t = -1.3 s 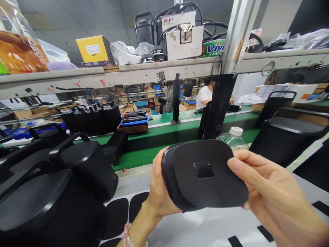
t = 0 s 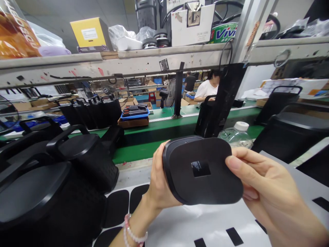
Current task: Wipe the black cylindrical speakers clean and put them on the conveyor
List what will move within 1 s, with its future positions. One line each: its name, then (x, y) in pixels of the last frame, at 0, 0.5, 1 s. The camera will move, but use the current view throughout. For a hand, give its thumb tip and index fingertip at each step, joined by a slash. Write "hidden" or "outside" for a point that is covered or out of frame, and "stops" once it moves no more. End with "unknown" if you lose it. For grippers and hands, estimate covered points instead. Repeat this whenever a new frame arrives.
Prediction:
right hand: (226, 158)/(223, 160) (221, 154)/(221, 157) (218, 153)/(221, 157)

